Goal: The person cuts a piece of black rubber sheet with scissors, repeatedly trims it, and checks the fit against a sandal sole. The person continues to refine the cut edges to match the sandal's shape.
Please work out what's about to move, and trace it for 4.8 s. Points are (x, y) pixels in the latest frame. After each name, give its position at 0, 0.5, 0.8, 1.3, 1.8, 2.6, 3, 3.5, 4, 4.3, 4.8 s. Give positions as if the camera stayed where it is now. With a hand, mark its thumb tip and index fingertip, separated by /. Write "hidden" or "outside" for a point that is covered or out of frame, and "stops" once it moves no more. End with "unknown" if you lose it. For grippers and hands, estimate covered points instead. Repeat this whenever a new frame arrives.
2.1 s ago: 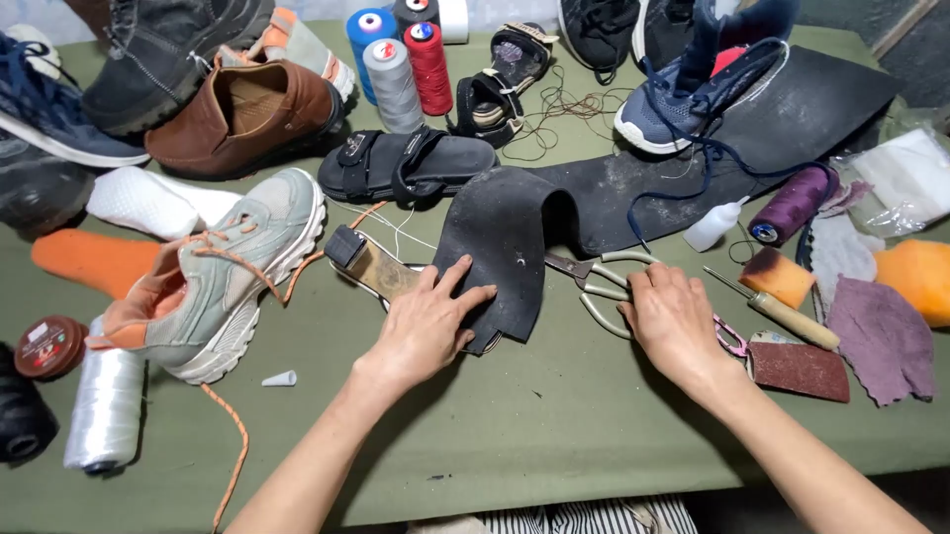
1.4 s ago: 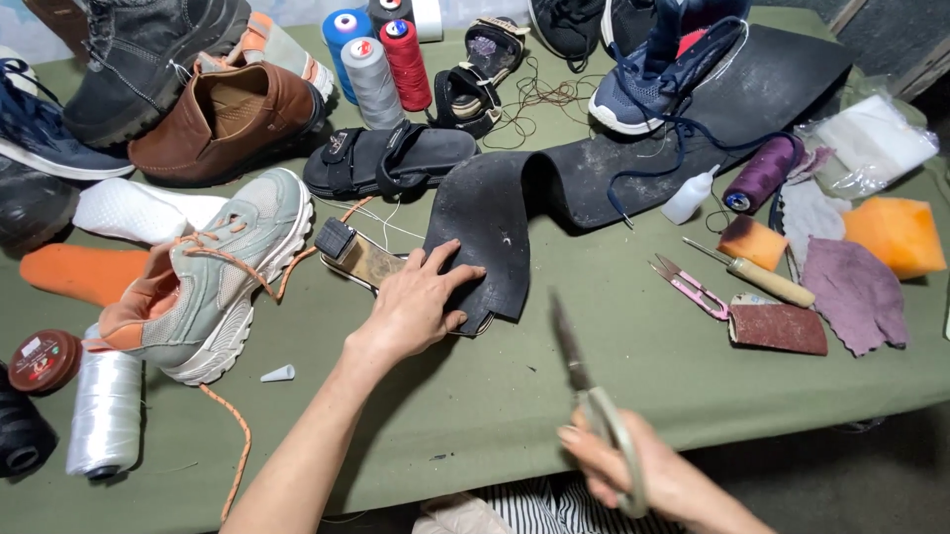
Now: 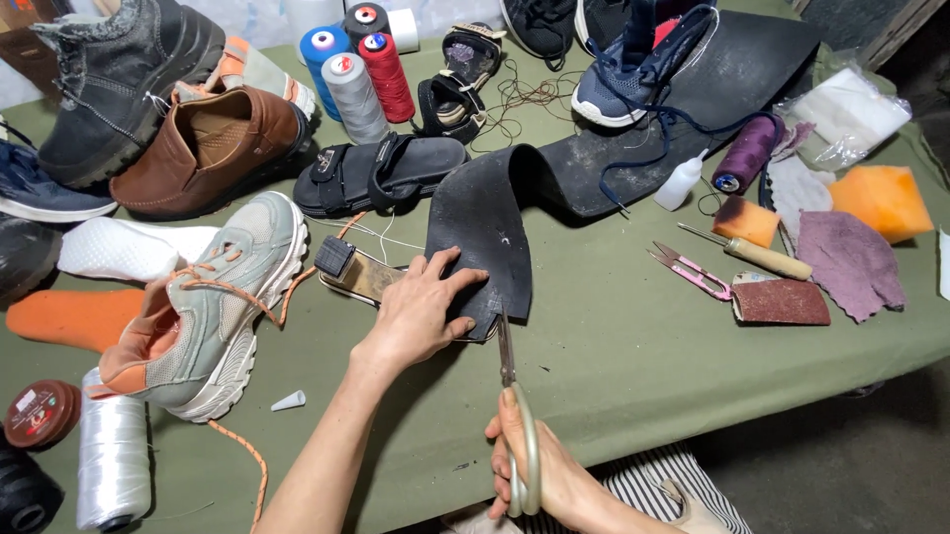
large scissors with pale green handles: (511, 395) (497, 391) (498, 395) (557, 393) (612, 363) (642, 371) (688, 349) (689, 347) (682, 348) (675, 343) (712, 360)
long black rubber sheet: (499, 185) (499, 184) (499, 184) (506, 192) (521, 190) (551, 171) (594, 165) (597, 164) (591, 164) (582, 162) (592, 165)
left hand: (468, 323)/(481, 274) (470, 324)/(481, 275) (470, 324)/(481, 274) (446, 278)/(425, 241) (545, 336)/(558, 353) (576, 286)/(535, 259) (631, 281)/(604, 264) (635, 279)/(622, 269) (628, 278)/(617, 269) (617, 278)/(601, 264) (593, 243)/(591, 234)
right hand: (501, 391)/(485, 439) (485, 383)/(469, 425) (487, 392)/(466, 429) (557, 402)/(529, 435) (623, 371)/(592, 409) (648, 415)/(621, 410) (682, 381)/(672, 388) (675, 351)/(687, 392) (666, 350)/(685, 392) (665, 348)/(681, 391) (712, 364)/(715, 416)

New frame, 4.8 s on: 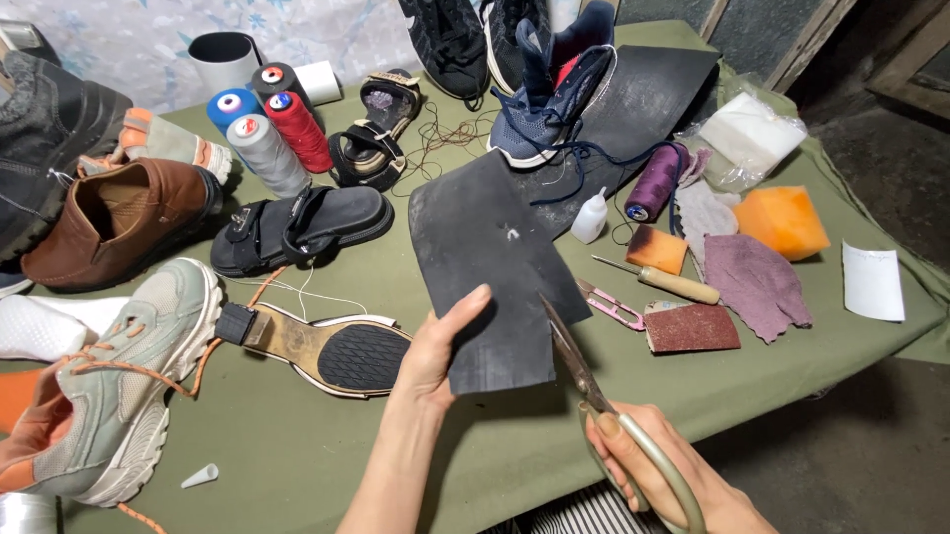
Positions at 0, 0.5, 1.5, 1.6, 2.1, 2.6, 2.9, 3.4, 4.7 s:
large scissors with pale green handles: (601, 406) (584, 390) (579, 376) (578, 375) (575, 374) (577, 372) (578, 377) (571, 370) (571, 372)
left hand: (484, 294)/(492, 281) (504, 290)/(496, 286) (504, 286)/(497, 283) (502, 287)/(497, 283) (497, 289)/(491, 285) (499, 286)/(494, 281) (500, 289)/(493, 285) (502, 291)/(496, 293) (502, 298)/(498, 295)
right hand: (596, 413)/(610, 463) (577, 404)/(587, 438) (570, 382)/(586, 419) (566, 380)/(584, 418) (562, 377)/(588, 413) (562, 376)/(593, 414) (579, 381)/(583, 420) (572, 378)/(549, 388) (563, 374)/(578, 413)

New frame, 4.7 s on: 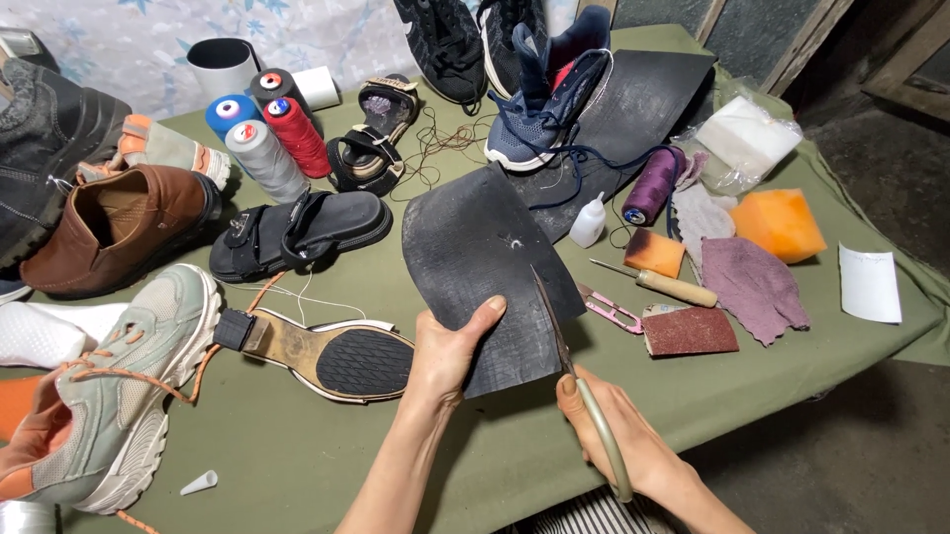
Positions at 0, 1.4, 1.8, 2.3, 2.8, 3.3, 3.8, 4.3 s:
large scissors with pale green handles: (572, 374) (569, 372) (566, 366) (568, 364) (574, 366) (548, 411) (563, 358) (555, 369)
long black rubber sheet: (478, 223) (473, 231) (473, 234) (475, 233) (471, 234) (457, 250) (423, 262) (449, 332)
left hand: (502, 301)/(498, 298) (501, 315)/(495, 315) (502, 319)/(499, 318) (506, 317)/(502, 317) (502, 319)/(500, 318) (434, 338)/(432, 331) (357, 338)/(373, 316) (422, 352)/(425, 339)
right hand: (563, 376)/(578, 415) (571, 377)/(559, 414) (556, 369)/(578, 407) (557, 371)/(574, 398) (557, 371)/(597, 403) (566, 401)/(567, 475) (573, 391)/(590, 369) (409, 345)/(421, 300)

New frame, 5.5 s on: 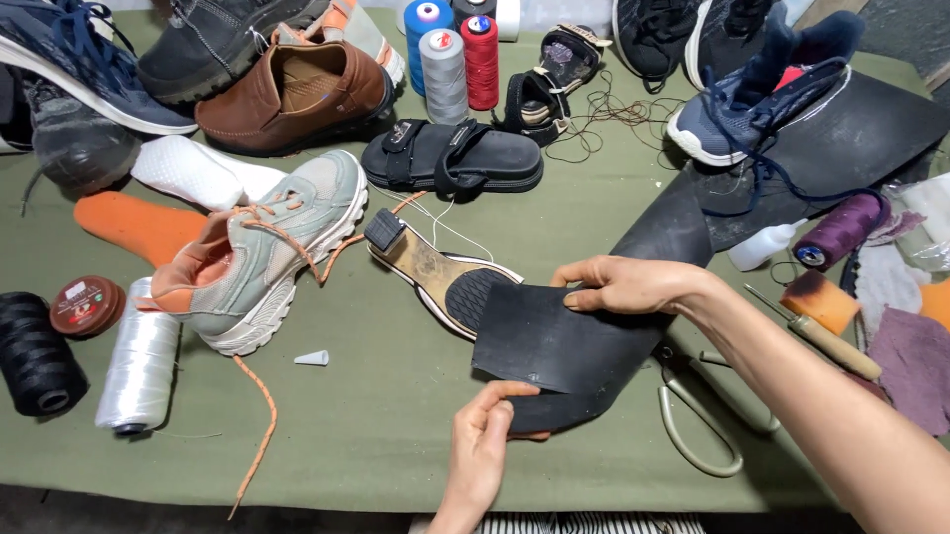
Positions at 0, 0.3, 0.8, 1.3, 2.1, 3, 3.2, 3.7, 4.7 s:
long black rubber sheet: (631, 323) (627, 324) (651, 270) (661, 274) (673, 261) (633, 274) (627, 272) (627, 273) (615, 272)
white block-heeled sandal: (445, 279) (445, 279) (445, 279) (445, 279) (472, 241) (492, 193) (484, 191) (491, 198) (477, 199)
left hand: (504, 403)/(538, 395) (498, 349)/(526, 371) (556, 377)/(531, 372) (452, 341)/(413, 321) (481, 237)/(474, 246) (502, 233)/(491, 179) (485, 220)/(482, 175) (504, 220)/(494, 186) (494, 229)/(486, 192)
right hand: (564, 301)/(558, 311) (565, 296)/(561, 303) (574, 339)/(574, 317) (615, 332)/(609, 347) (623, 307)/(588, 297) (583, 227)/(585, 229) (572, 223)/(577, 225) (559, 215)/(573, 209) (554, 224)/(567, 189)

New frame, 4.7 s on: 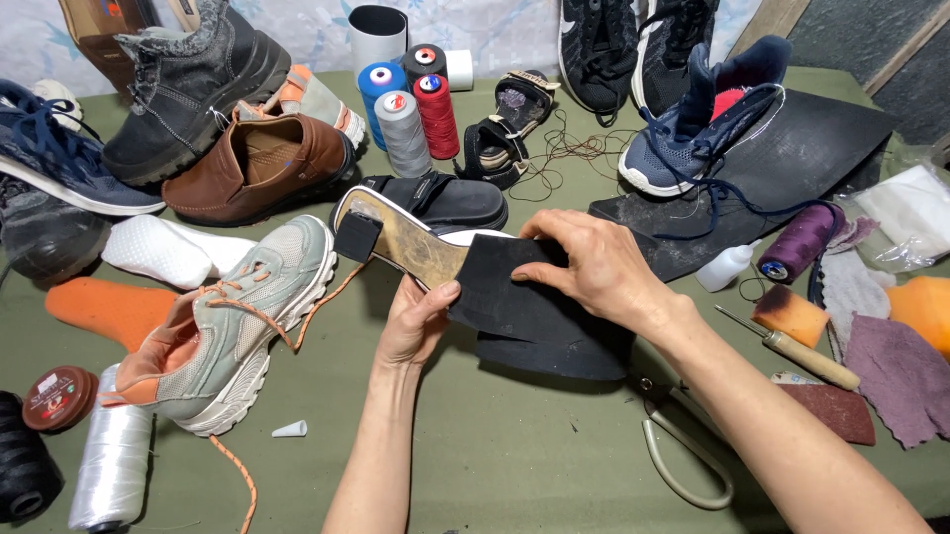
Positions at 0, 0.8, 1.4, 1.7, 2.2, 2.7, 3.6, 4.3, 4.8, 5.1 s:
long black rubber sheet: (582, 314) (565, 313) (562, 320) (556, 323) (575, 313) (570, 312) (571, 263) (574, 255) stops
white block-heeled sandal: (438, 258) (423, 257) (416, 268) (432, 271) (434, 266) (430, 261) (409, 260) stops
left hand: (460, 282)/(449, 246) (448, 287)/(432, 245) (440, 292)/(423, 241) (456, 296)/(438, 246) (462, 274)/(446, 261) (458, 275)/(442, 276) (426, 267)/(417, 275) stops
right hand: (515, 274)/(524, 239) (513, 285)/(525, 226) (547, 300)/(556, 268) (516, 303)/(534, 263) (524, 281)/(546, 276) (517, 284)/(520, 230) (519, 345)/(503, 345) (519, 328)/(503, 319) stops

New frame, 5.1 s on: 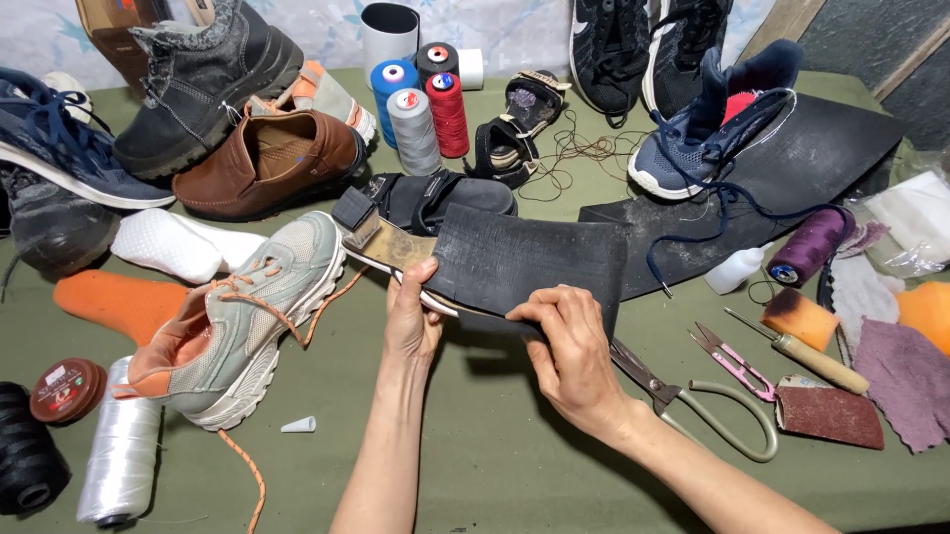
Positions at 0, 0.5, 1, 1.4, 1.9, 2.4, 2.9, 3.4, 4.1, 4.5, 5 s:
white block-heeled sandal: (419, 255) (419, 259) (418, 259) (421, 262) (418, 261) (419, 261) (423, 261) (426, 259) (426, 257) (439, 262) (430, 262)
left hand: (433, 265)/(427, 272) (439, 274)/(438, 279) (436, 272)/(440, 280) (439, 269)/(441, 279) (439, 264)/(438, 271) (440, 263)/(442, 270) (445, 272)/(448, 275) (434, 268)/(448, 270) (458, 286)/(447, 250) (470, 293)/(462, 246) (480, 294)/(461, 244)
right hand: (527, 331)/(514, 320) (524, 328)/(518, 325) (529, 338)/(513, 340) (528, 333)/(517, 332) (529, 325)/(517, 321) (533, 323)/(515, 321) (544, 323)/(524, 318) (545, 329)/(512, 311) (543, 329)/(506, 305) (559, 332)/(518, 313) (552, 325)/(512, 308)

